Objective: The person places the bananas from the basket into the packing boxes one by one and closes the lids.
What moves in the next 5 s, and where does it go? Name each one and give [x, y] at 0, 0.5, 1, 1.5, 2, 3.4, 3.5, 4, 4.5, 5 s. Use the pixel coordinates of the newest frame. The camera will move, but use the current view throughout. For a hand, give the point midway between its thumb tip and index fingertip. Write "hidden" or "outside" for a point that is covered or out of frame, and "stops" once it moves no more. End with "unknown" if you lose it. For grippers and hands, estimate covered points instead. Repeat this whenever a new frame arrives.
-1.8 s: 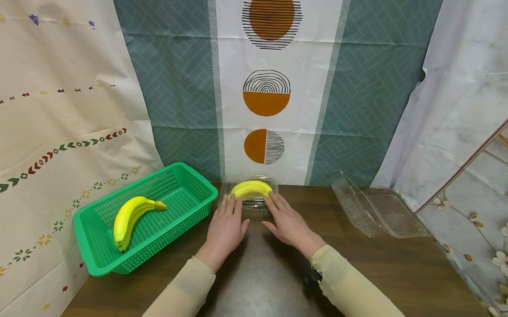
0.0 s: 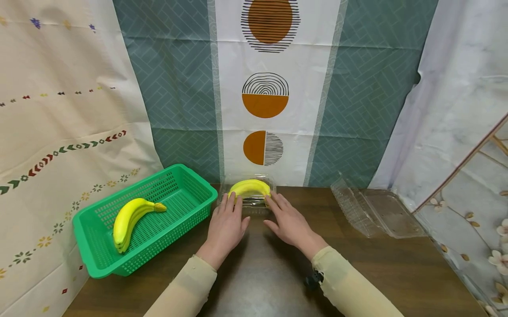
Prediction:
left hand: [242, 208] [245, 209] [252, 210] [263, 213] [272, 215] [290, 211] [292, 211] [301, 210] [307, 211] unknown
right hand: [263, 210] [271, 214] [280, 219] [291, 222] unknown

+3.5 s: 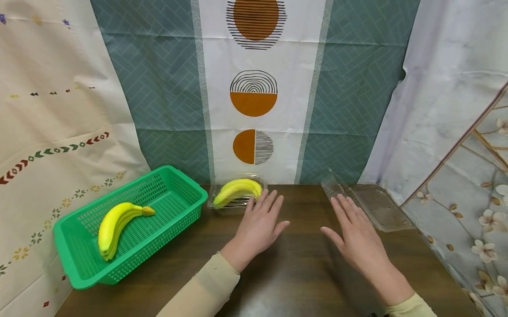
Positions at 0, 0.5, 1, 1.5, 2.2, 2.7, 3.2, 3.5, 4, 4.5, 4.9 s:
empty clear plastic clamshell box: [367, 206] [367, 206] [367, 206] [367, 206] [365, 205] [362, 205] [360, 206] [358, 207] [355, 207] stops
left hand: [283, 210] [292, 209] [298, 209] unknown
right hand: [326, 215] [335, 213] [340, 214] [340, 215] [334, 220] [330, 225] [326, 229] [325, 232] [324, 237] [324, 241] [325, 244]

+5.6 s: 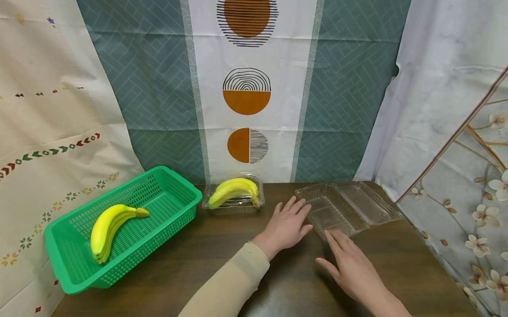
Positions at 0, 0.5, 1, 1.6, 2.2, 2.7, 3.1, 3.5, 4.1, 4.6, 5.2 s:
empty clear plastic clamshell box: [347, 208] [345, 209] [340, 211] [336, 213] [331, 214] [326, 216] [323, 217] [318, 217] [313, 215] [307, 213] [302, 212]
right hand: [320, 246] [320, 249] [321, 252] [321, 254] [322, 257] [321, 258] [322, 259] [323, 260] [324, 259] [324, 253] [324, 246]

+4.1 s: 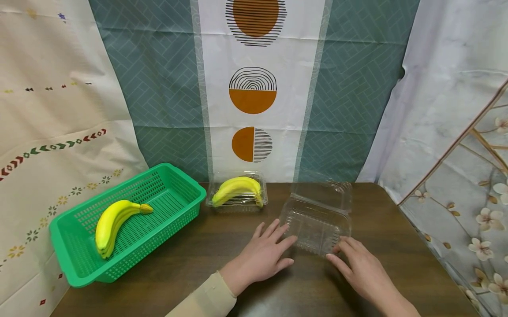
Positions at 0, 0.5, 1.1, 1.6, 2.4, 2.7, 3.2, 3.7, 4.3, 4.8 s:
empty clear plastic clamshell box: [317, 215] [311, 213] [305, 211] [302, 210] stops
right hand: [328, 259] [328, 253] [327, 246] [326, 243] [323, 238] [323, 233] [326, 226] stops

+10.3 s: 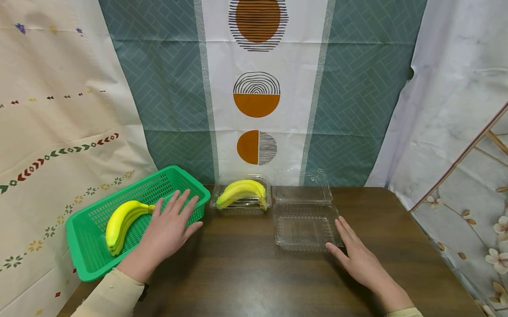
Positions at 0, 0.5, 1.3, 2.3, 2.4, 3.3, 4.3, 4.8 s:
left hand: [195, 212] [186, 207] [170, 203] [152, 200] [151, 200] [141, 203] [131, 210] [127, 212]

